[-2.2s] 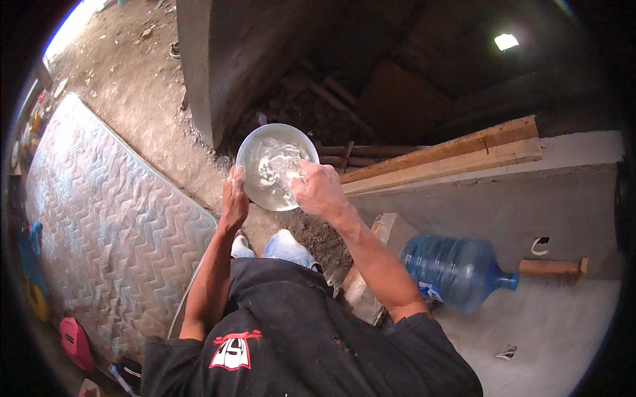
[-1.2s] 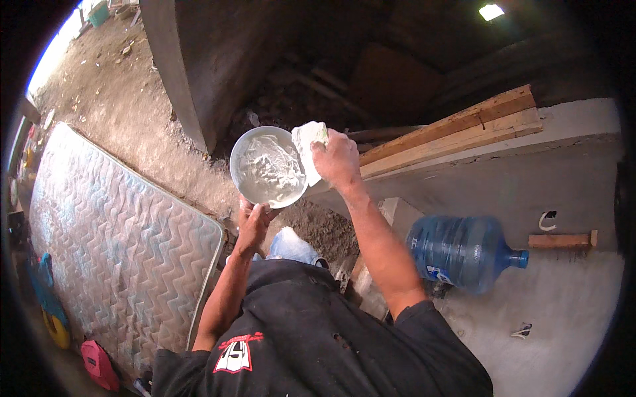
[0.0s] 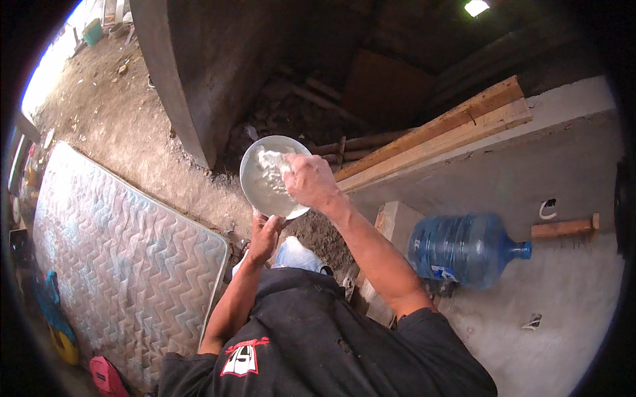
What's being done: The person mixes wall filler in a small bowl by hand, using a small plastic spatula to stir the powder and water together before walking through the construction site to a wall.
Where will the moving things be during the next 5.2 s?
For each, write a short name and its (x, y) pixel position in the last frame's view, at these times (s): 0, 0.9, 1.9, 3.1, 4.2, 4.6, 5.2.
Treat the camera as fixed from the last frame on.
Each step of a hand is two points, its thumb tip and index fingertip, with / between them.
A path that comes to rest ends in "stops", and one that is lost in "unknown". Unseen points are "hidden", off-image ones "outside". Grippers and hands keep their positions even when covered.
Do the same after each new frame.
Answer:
small round bowl of filler: (278, 177) (276, 194) (270, 184) (277, 187) (282, 179) stops
small flat plastic spatula: (282, 167) (293, 192) (295, 173) (276, 180) (311, 173) (321, 198) (301, 211)
left hand: (279, 216)/(280, 200) (247, 202)/(255, 188) (239, 191)/(243, 172) (240, 175)/(253, 169) (246, 185)/(252, 174) (249, 184)/(257, 175) (246, 180)/(259, 175)
right hand: (288, 170)/(290, 162) (307, 192)/(297, 181) (304, 182)/(302, 170) (297, 187)/(293, 172) (320, 175)/(321, 171) (322, 187)/(322, 183) (317, 206)/(305, 196)

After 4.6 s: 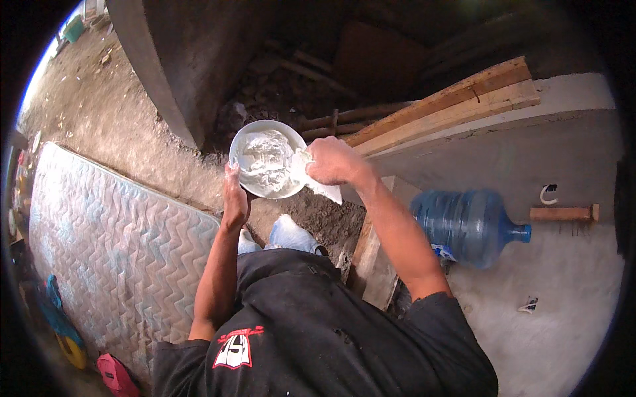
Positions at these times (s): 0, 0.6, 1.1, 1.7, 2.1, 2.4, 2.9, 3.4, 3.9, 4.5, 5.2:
small round bowl of filler: (269, 160) (273, 163) (281, 161) (300, 171) (323, 192) (361, 242) (379, 273) (376, 263) (385, 266) stops
small flat plastic spatula: (314, 176) (293, 190) (303, 141) (324, 163) (342, 200) (361, 256) (376, 287) stops
dark gray plastic bag of powder: hidden hidden hidden (416, 304) (416, 304) (416, 304) (416, 304) (399, 297) (398, 299) (406, 304) (410, 306)
left hand: (237, 166)/(245, 155) (234, 160)/(247, 154) (240, 167)/(249, 157) (258, 176)/(265, 165) (285, 184)/(290, 177) (329, 222)/(332, 216) (360, 252)/(360, 251) (357, 243)/(354, 230) (350, 265)/(350, 254) (355, 262)/(357, 250) (283, 240)/(282, 232)
right hand: (315, 164)/(315, 160) (310, 186)/(297, 175) (310, 147)/(312, 137) (327, 174)/(330, 166) (348, 203)/(352, 204) (370, 259)/(380, 257) (401, 310)/(404, 312) (393, 286)/(396, 282) (399, 290)/(396, 283) (414, 299)/(414, 294) (426, 307)/(425, 302)

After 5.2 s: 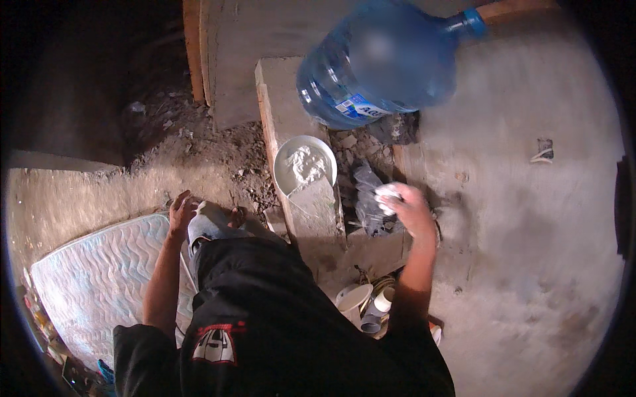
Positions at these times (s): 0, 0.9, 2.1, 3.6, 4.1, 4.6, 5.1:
dark gray plastic bag of powder: (373, 202) (373, 202) (373, 202) (377, 182) (403, 190) (399, 202) (390, 199)
left hand: (191, 199)/(192, 191) (178, 210)/(178, 204) (190, 188)/(191, 179) (406, 154)/(407, 161) (416, 169)/(416, 163) (424, 190)/(411, 189) (391, 187)/(407, 176)
right hand: (381, 199)/(379, 193) (337, 152)/(337, 146) (335, 153)/(332, 145) (378, 202)/(378, 202) (418, 207)/(421, 206) (414, 200)/(415, 195) (396, 193)/(396, 189)

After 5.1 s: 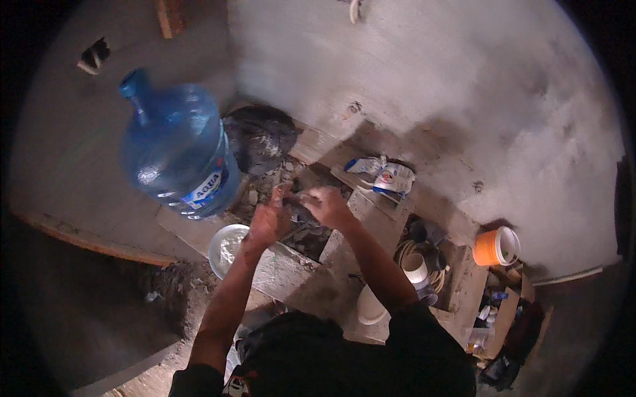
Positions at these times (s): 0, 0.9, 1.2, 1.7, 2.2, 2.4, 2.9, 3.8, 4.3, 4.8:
small round bowl of filler: (236, 252) (236, 252) (236, 252) (236, 252) (233, 255) (225, 260) (193, 280) outside hidden hidden
small flat plastic spatula: (266, 270) (266, 270) (266, 270) (266, 270) (266, 270) (266, 270) (241, 274) outside outside hidden
dark gray plastic bag of powder: (300, 212) (304, 212) (303, 206) (287, 208) (275, 118) (256, 138) (256, 138) hidden hidden hidden
left hand: (283, 209)/(283, 188) (299, 220)/(300, 214) (280, 223)/(276, 218) (216, 269)/(209, 266) (235, 272)/(237, 268) (232, 275)/(234, 271) (209, 298)/(216, 292) outside outside outside
right hand: (296, 205)/(298, 199) (312, 209)/(306, 207) (335, 202)/(328, 200) (301, 200)/(307, 190) (283, 90)/(295, 76) (260, 158)/(268, 151) (245, 271)/(256, 260) outside outside unknown

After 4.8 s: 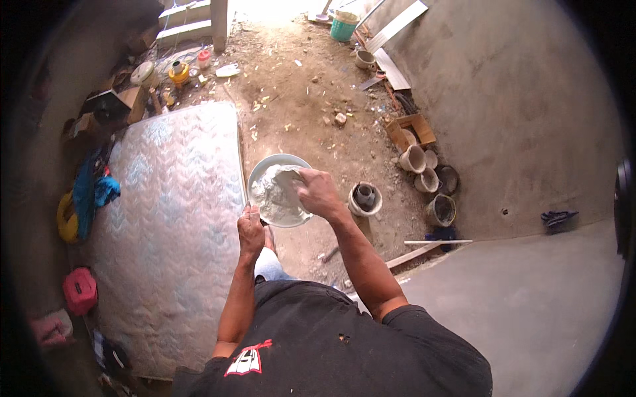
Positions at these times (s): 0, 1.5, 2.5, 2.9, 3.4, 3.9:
small round bowl of filler: (282, 191) outside outside outside outside outside
small flat plastic spatula: (289, 182) outside outside outside outside outside
left hand: (257, 208)/(261, 206) outside/(279, 4) outside outside outside outside
right hand: (305, 183)/(303, 173) outside outside outside outside outside

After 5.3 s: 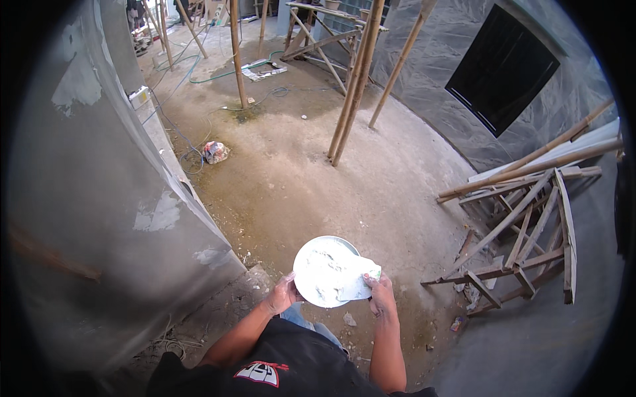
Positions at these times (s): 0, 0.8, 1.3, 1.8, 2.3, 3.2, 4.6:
small round bowl of filler: (328, 271) (323, 128) (307, 85) (291, 60) (275, 45) (263, 36) (218, 23)
small flat plastic spatula: (361, 280) (330, 113) (310, 70) (292, 48) (279, 36) (265, 29) (221, 19)
left hand: (294, 273)/(308, 270) (303, 122)/(311, 130) (293, 84)/(300, 90) (279, 58)/(286, 65) (268, 44)/(271, 48) (257, 35)/(260, 40) (213, 23)/(216, 26)
right hand: (364, 276)/(365, 267) (336, 113)/(337, 113) (313, 71)/(312, 71) (295, 47)/(295, 47) (281, 36)/(281, 36) (267, 28)/(267, 29) (221, 19)/(222, 19)

